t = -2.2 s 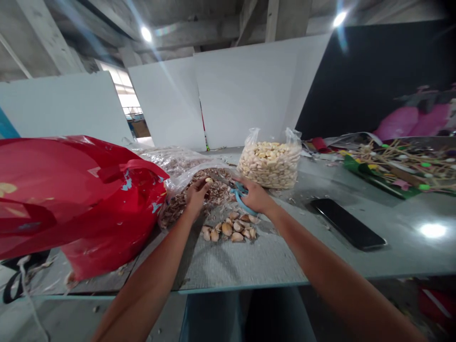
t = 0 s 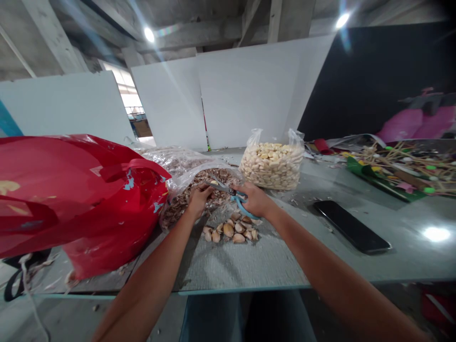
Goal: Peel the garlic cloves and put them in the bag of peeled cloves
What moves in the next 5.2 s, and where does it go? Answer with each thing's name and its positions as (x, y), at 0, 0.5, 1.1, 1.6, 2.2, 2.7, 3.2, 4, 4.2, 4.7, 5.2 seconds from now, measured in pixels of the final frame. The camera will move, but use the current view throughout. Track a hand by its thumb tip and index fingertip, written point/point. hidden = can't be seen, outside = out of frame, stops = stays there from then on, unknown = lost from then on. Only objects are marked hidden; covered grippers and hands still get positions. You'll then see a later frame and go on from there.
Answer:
blue-handled scissors: (235, 195) (234, 197) (237, 197) (241, 189) (236, 192) (236, 194) (236, 197) (236, 196) (242, 190) (239, 199) (249, 199)
pale garlic clove: (212, 185) (212, 186) (213, 183) (211, 180) (211, 180) (212, 181) (211, 183) (210, 184) (211, 182) (211, 181) (228, 190)
left hand: (216, 187)/(214, 189) (217, 188)/(213, 189) (217, 186)/(214, 184) (214, 183)/(213, 179) (214, 184)/(213, 180) (215, 185)/(211, 185) (213, 186)/(210, 186) (214, 185)/(210, 182) (213, 185)/(210, 181) (213, 184)/(211, 178) (228, 194)/(228, 184)
right hand: (237, 199)/(230, 187) (235, 200)/(229, 189) (238, 201)/(231, 190) (240, 197)/(236, 182) (238, 197)/(233, 185) (237, 198)/(232, 187) (236, 200)/(231, 190) (239, 200)/(233, 193) (241, 194)/(236, 183) (245, 201)/(241, 192) (225, 194)/(223, 189)

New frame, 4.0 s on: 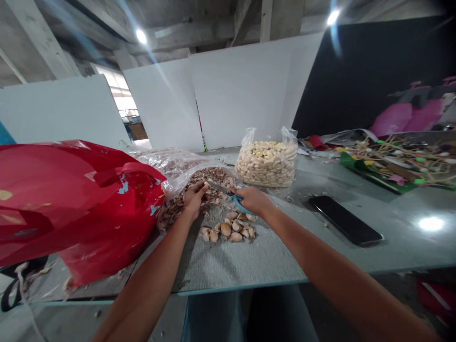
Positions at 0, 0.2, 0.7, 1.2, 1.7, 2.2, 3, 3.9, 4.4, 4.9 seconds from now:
blue-handled scissors: (233, 196) (238, 189) (237, 198) (246, 198) (256, 199) stops
pale garlic clove: (207, 184) (208, 183) (207, 181) (225, 190) (266, 131) hidden hidden hidden hidden hidden
pinkish garlic clove: hidden hidden hidden hidden hidden hidden (220, 188) (219, 190) (220, 190) (209, 186)
left hand: (210, 186)/(207, 183) (209, 185)/(207, 182) (209, 185)/(207, 179) (225, 194)/(224, 185) (218, 189)/(220, 184) (214, 188)/(218, 184) (221, 192)/(217, 183) (221, 193)/(222, 188) (221, 193)/(222, 188) (211, 184)/(212, 184)
right hand: (236, 199)/(230, 193) (237, 193)/(232, 182) (242, 201)/(238, 192) (222, 194)/(219, 189) (268, 128)/(268, 119) (243, 192)/(236, 189) (216, 187)/(216, 184) (225, 190)/(222, 187) (225, 190)/(222, 190) (229, 189)/(226, 189)

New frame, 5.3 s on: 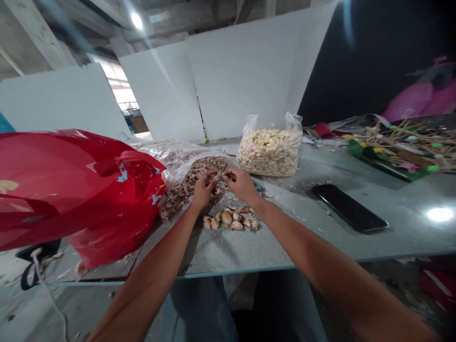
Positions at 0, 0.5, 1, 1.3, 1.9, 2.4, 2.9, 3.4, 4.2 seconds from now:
right hand: (223, 178)/(222, 178) (224, 181)/(221, 184) (225, 180)/(223, 181) (222, 182)/(223, 183) (236, 170)/(234, 173) (222, 180)/(219, 182) (225, 180)/(224, 181) (233, 174)/(232, 175) (223, 180)/(220, 183)

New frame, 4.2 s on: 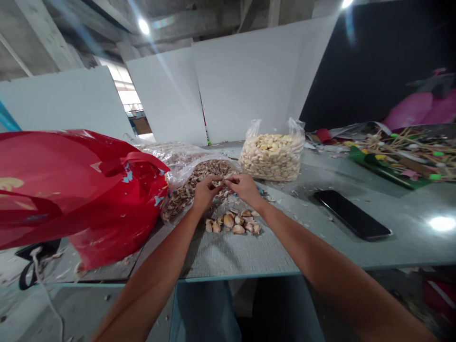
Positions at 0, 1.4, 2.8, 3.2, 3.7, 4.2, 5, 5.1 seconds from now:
pinkish garlic clove: (222, 181) (222, 182) (222, 183) (220, 181) (210, 174) (219, 179) stops
left hand: (223, 186)/(222, 179) (222, 187)/(223, 179) (225, 187)/(225, 182) (224, 181)/(223, 178) (208, 173)/(207, 170) (222, 180)/(222, 175) (223, 184)/(222, 177) (223, 184)/(222, 177)

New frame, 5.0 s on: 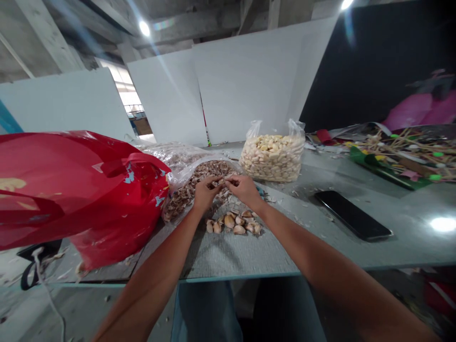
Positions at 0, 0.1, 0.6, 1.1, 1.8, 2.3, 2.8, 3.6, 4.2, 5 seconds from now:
pinkish garlic clove: (222, 181) (222, 181) (222, 180) (209, 173) (221, 180) (222, 181) (212, 174) (222, 182) stops
left hand: (223, 185)/(223, 178) (224, 185)/(222, 178) (226, 183)/(224, 176) (211, 174)/(208, 167) (224, 184)/(222, 176) (225, 183)/(224, 177) (214, 175)/(210, 167) (224, 184)/(222, 181) stops
right hand: (226, 183)/(222, 184) (226, 183)/(222, 184) (229, 181)/(228, 184) (233, 174)/(232, 178) (225, 180)/(222, 181) (227, 184)/(225, 185) (234, 176)/(233, 180) (226, 182)/(222, 182) (234, 178)/(232, 178) (226, 180)/(223, 181)

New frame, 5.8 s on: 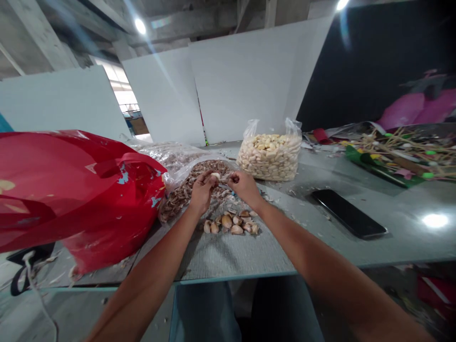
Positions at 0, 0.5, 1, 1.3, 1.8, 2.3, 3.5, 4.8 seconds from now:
left hand: (217, 177)/(214, 172) (216, 178)/(215, 173) (223, 182)/(220, 174) (221, 183)/(222, 176) stops
right hand: (228, 181)/(228, 182) (223, 180)/(220, 175) (226, 181)/(220, 177) (224, 180)/(221, 182) (228, 179)/(225, 180) (224, 181)/(221, 182) stops

